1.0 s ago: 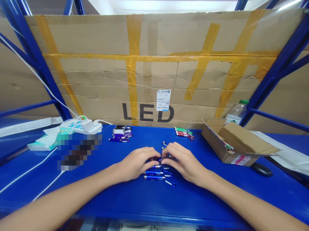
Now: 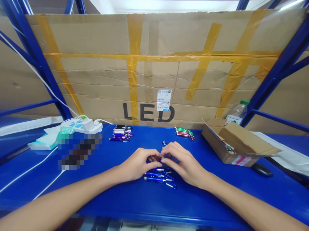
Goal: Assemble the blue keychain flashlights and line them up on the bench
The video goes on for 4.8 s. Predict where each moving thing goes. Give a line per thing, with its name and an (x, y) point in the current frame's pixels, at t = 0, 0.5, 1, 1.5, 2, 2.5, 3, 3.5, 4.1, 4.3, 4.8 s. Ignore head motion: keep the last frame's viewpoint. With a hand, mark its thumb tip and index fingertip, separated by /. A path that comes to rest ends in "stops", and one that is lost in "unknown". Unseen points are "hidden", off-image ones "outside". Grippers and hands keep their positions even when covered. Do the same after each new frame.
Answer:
blue flashlight body: (155, 159) (156, 158) (157, 157) (156, 154) (157, 152) (157, 153) (157, 155) (158, 157) (157, 157) (157, 157) (157, 155)
silver button battery: (161, 158) (160, 158) (160, 158) (159, 154) (159, 151) (160, 153) hidden hidden hidden hidden hidden
left hand: (162, 165)/(163, 163) (161, 162)/(160, 160) (161, 163)/(158, 161) (160, 159)/(159, 158) (159, 155)/(162, 154) (160, 157)/(162, 156) (160, 159)/(162, 157) (160, 161)/(163, 159) (162, 163)/(164, 161) (161, 162)/(163, 161) (160, 159)/(163, 156)
right hand: (163, 160)/(162, 159) (164, 160)/(162, 162) (171, 149)/(170, 152) (169, 157)/(170, 161) (167, 158)/(169, 162) (169, 153)/(170, 158) (167, 152)/(164, 153) (167, 154)/(165, 154) (166, 157)/(162, 158) (165, 158)/(162, 159) (169, 152)/(160, 147)

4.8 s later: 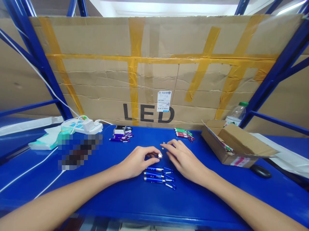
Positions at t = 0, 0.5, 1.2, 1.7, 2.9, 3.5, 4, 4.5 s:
flashlight end cap with keychain clip: (164, 143) (164, 143) (164, 143) (164, 143) hidden (165, 153) (163, 151) (161, 156)
silver button battery: (163, 148) (165, 153) (161, 155) (161, 155) (161, 154) hidden hidden hidden
left hand: (159, 160)/(162, 157) (159, 159)/(161, 157) (159, 160)/(161, 158) (160, 161)/(161, 158) (159, 161)/(161, 158) (160, 161)/(161, 158) (159, 150)/(161, 152) (160, 150)/(155, 164)
right hand: (169, 153)/(160, 148) (169, 155)/(166, 158) (165, 157)/(164, 160) (166, 156)/(163, 158) (167, 155)/(162, 152) (166, 154)/(164, 157) (167, 151)/(166, 152) (168, 159)/(161, 157)

